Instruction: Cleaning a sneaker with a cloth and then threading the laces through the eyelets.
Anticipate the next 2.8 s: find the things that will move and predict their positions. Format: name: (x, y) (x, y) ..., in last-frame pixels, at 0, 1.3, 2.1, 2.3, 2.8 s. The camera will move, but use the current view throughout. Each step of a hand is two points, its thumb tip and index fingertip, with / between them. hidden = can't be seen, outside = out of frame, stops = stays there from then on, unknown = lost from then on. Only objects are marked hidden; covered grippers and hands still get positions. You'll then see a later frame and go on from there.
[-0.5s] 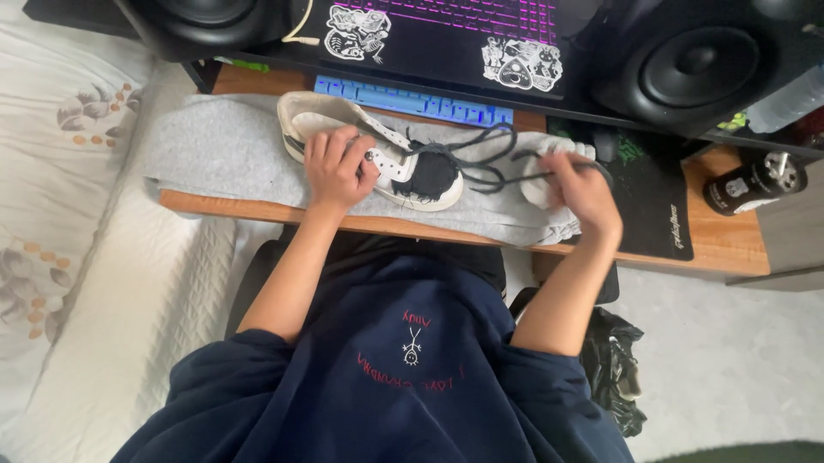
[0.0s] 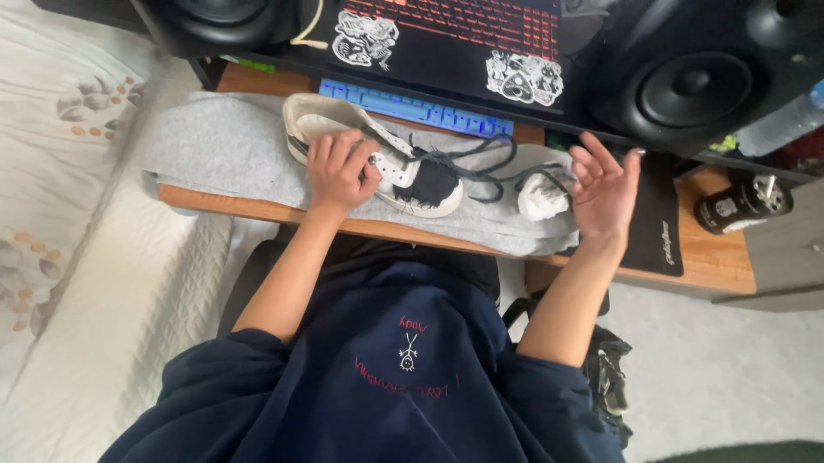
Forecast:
dark shoelace: (483, 162) (485, 155) (435, 160) (434, 156) (438, 151)
left hand: (371, 159)/(374, 148) (373, 160)/(377, 149) (379, 160)/(399, 136) (378, 160)/(396, 140) (380, 162)/(394, 142)
right hand: (635, 154)/(584, 139) (429, 189)/(426, 184) (428, 150)/(423, 145) (428, 153)/(429, 146) (432, 139)/(435, 134)

